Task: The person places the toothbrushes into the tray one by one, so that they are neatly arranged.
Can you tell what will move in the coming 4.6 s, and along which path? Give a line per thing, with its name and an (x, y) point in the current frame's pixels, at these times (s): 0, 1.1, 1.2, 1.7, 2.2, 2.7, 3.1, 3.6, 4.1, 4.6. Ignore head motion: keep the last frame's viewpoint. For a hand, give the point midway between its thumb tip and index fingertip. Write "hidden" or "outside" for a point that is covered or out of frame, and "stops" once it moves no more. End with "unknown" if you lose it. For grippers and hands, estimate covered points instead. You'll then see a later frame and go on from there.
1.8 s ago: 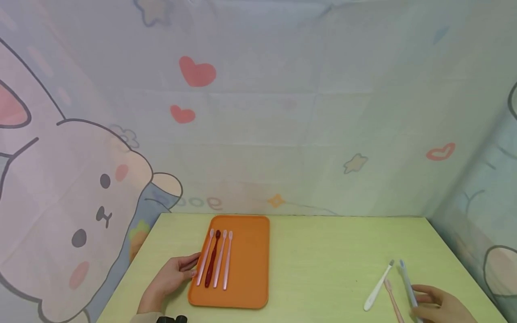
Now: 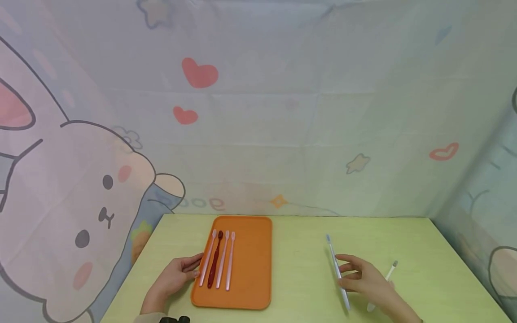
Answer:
light blue toothbrush: (338, 272) (286, 272) (282, 273) (267, 268) (255, 267) (243, 265) (241, 264) stops
right hand: (330, 261) (282, 260) (279, 261) (265, 258) (253, 258) (242, 257) (240, 257) stops

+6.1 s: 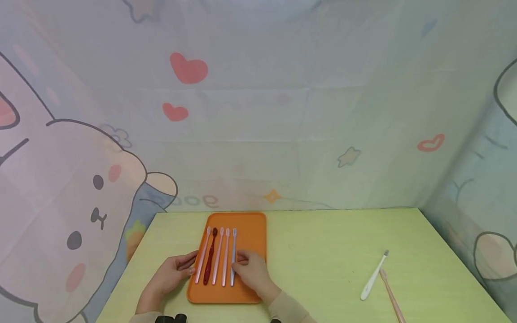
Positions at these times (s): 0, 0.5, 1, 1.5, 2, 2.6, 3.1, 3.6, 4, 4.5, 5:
pale pink toothbrush: (392, 296) (392, 296) (392, 296) (392, 296) (392, 296) (392, 296) (392, 296) (391, 292) (392, 292) (396, 291) (388, 286)
right hand: (234, 253) (242, 251) (275, 239) (302, 238) (344, 251) (379, 275) (381, 283) (380, 286) (382, 286) (382, 280) (374, 269)

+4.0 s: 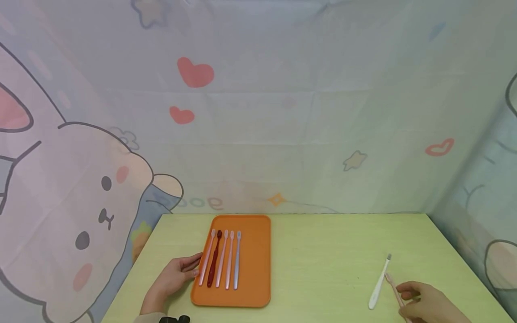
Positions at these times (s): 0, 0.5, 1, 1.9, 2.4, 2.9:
pale pink toothbrush: (399, 300) (403, 299) (394, 293) (319, 273) (278, 267) hidden
right hand: (388, 293) (389, 286) (381, 275) (312, 252) (275, 247) unknown

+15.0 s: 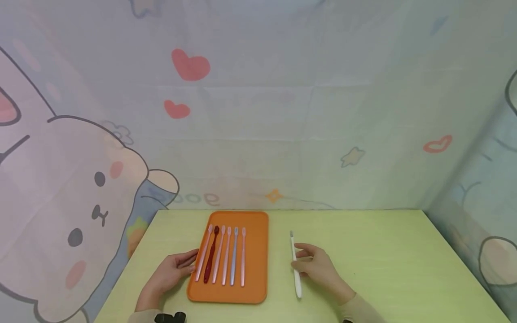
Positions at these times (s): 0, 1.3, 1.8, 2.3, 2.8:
white toothbrush with gray bristles: (296, 264) (255, 255) stops
right hand: (290, 249) (253, 240) (253, 248) (252, 250) unknown

